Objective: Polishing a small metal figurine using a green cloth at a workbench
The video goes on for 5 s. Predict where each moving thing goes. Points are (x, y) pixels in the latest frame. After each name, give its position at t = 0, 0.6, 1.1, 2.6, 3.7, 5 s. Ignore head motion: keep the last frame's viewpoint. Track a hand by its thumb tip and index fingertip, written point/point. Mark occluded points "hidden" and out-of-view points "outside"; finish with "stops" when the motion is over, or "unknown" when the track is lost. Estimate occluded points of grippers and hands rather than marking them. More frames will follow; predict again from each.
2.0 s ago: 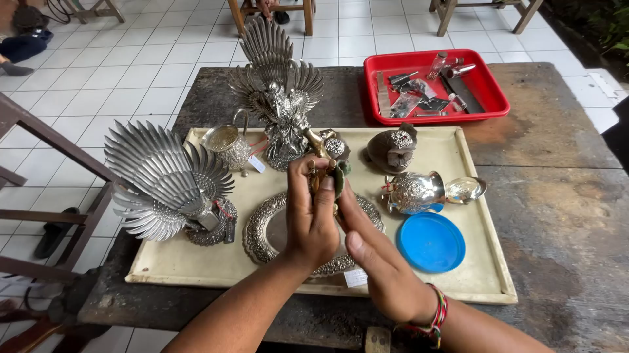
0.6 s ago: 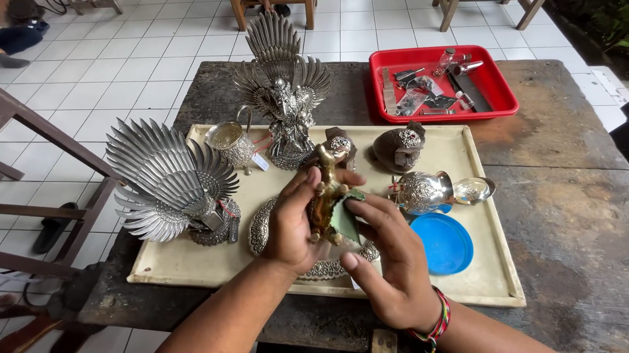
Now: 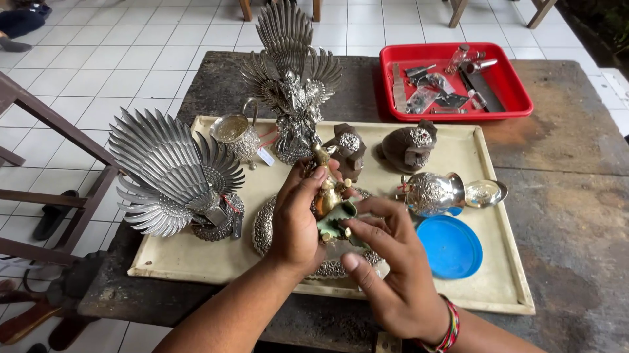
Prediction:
gold animal figurine: (327, 194) (328, 183) (332, 184) (360, 217) (383, 228) (362, 203)
green polishing cloth: (337, 220) (347, 209) (344, 203) (369, 246) (381, 254) (381, 242)
left hand: (319, 169)/(335, 165) (335, 180)/(336, 166) (336, 203)/(336, 165) (364, 244)/(363, 184) (368, 247)/(384, 196) (373, 236)/(368, 193)
right hand: (347, 259)/(340, 223) (334, 251)/(339, 240) (361, 242)/(399, 197) (360, 254)/(382, 224) (386, 258)/(416, 234) (397, 232)/(396, 206)

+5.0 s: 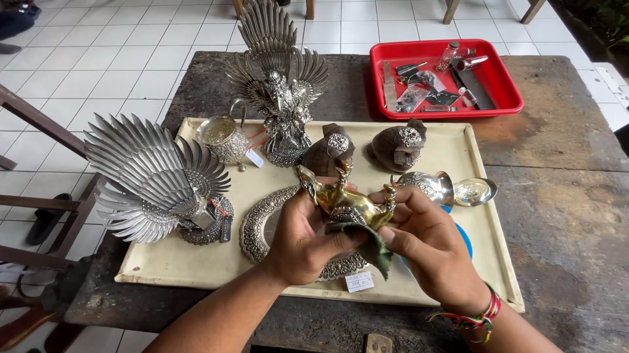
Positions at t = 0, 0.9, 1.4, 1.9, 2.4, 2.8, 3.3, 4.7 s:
gold animal figurine: (349, 204) (343, 201) (357, 209) (327, 199) (323, 197) (370, 197) (360, 193) (340, 207)
green polishing cloth: (368, 243) (355, 231) (334, 207) (353, 209) (354, 215) (372, 227) (360, 227) (353, 241)
left hand: (359, 237)/(355, 194) (360, 238)/(357, 205) (331, 209)/(340, 210) (341, 200)/(330, 233) (334, 206)/(326, 233) (353, 221)/(356, 239) (345, 210)/(363, 204) (348, 204)/(355, 215)
right hand: (383, 233)/(383, 206) (378, 235)/(384, 225) (365, 240)/(376, 225) (365, 240)/(362, 222) (373, 230)/(349, 214) (400, 203)/(380, 198) (387, 210)/(363, 206) (376, 254)/(371, 201)

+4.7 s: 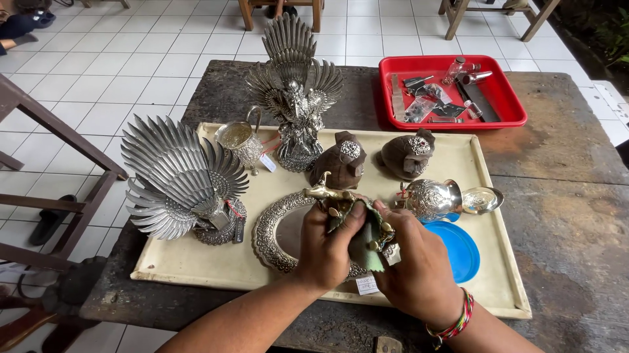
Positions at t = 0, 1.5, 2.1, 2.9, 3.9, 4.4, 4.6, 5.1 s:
gold animal figurine: (352, 211) (343, 223) (333, 223) (334, 225) (332, 232) (322, 224) (333, 229) (337, 228)
green polishing cloth: (366, 243) (367, 256) (361, 256) (342, 239) (347, 240) (334, 243) (343, 251) (338, 242)
left hand: (362, 208)/(367, 219) (377, 235)/(358, 216) (350, 223)/(355, 218) (300, 178)/(351, 197) (306, 177)/(336, 207) (309, 170)/(334, 203) (319, 175)/(347, 209) (321, 176)/(350, 216)
right hand: (384, 259)/(382, 207) (380, 236)/(378, 242) (371, 247)/(365, 237) (340, 300)/(326, 245) (330, 292)/(340, 236) (353, 322)/(328, 253) (373, 333)/(352, 211) (349, 316)/(373, 214)

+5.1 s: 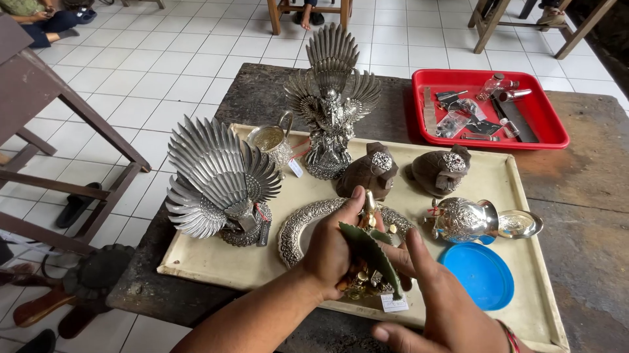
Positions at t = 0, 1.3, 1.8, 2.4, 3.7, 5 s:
gold animal figurine: (369, 240) (371, 248) (372, 242) (378, 237) (364, 237) (367, 225)
green polishing cloth: (374, 255) (393, 252) (390, 254) (395, 235) (383, 234) (388, 218)
left hand: (356, 186)/(383, 229) (360, 200)/(375, 224) (353, 215)/(359, 198) (382, 223)/(396, 202) (354, 198)/(387, 196) (351, 191)/(373, 204)
right hand: (380, 332)/(414, 230) (362, 317)/(389, 240) (360, 306)/(375, 221) (378, 275)/(374, 212) (379, 288)/(380, 229) (362, 286)/(361, 226)

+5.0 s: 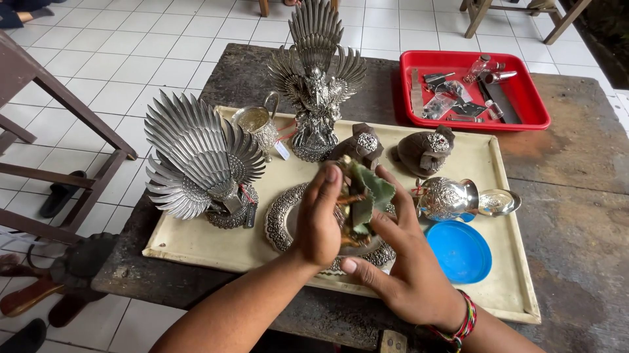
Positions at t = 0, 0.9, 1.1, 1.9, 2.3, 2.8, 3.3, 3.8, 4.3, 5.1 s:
gold animal figurine: (349, 204) (359, 214) (350, 205) (346, 195) (362, 210) (357, 209) (367, 214) (362, 203) (349, 195) (348, 195)
green polishing cloth: (370, 196) (376, 194) (369, 197) (365, 201) (375, 196) (377, 191) (384, 205) (380, 189) (371, 197) (371, 201)
left hand: (333, 171)/(356, 183) (358, 171)/(382, 190) (346, 163)/(377, 177) (330, 156)/(359, 183) (349, 171)/(369, 198) (348, 170)/(369, 204) (353, 184)/(359, 207) (348, 173)/(364, 193) (320, 165)/(367, 183) (321, 159)/(349, 187)
right hand: (344, 263)/(344, 206) (333, 266)/(357, 221) (336, 261)/(353, 206) (340, 264)/(347, 205) (342, 253)/(353, 205) (343, 252)/(348, 225) (375, 254)/(353, 221) (350, 254)/(348, 222) (359, 266)/(338, 212) (350, 265)/(343, 202)

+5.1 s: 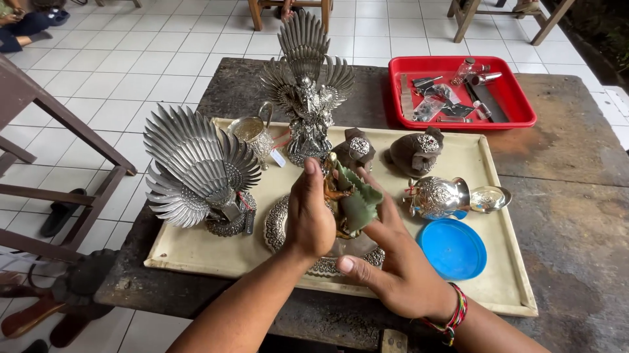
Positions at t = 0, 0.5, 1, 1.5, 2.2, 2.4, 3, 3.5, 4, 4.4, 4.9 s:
gold animal figurine: (337, 196) (357, 204) (343, 201) (357, 226) (365, 240) (366, 240) (365, 241) (356, 234) (358, 238) (360, 235) (369, 212)
green polishing cloth: (359, 200) (372, 194) (411, 196) (427, 199) (400, 239) (398, 241) (391, 239) (399, 227) (418, 229) (395, 240) (375, 251)
left hand: (309, 163)/(338, 189) (341, 199)/(346, 172) (346, 208)/(344, 194) (358, 221)/(368, 207) (376, 233)/(381, 221) (375, 234)/(377, 226) (377, 237)/(373, 229) (362, 224)/(363, 217) (368, 223)/(372, 217) (368, 224)/(368, 220) (370, 230)/(363, 225)
right hand: (341, 263)/(333, 203) (354, 251)/(339, 205) (440, 198)/(411, 178) (446, 204)/(436, 183) (408, 242)/(395, 242) (407, 240)/(393, 250) (400, 240)/(396, 246) (440, 233)/(411, 228) (417, 223)/(405, 181) (403, 235)/(411, 193) (400, 248)/(403, 234)

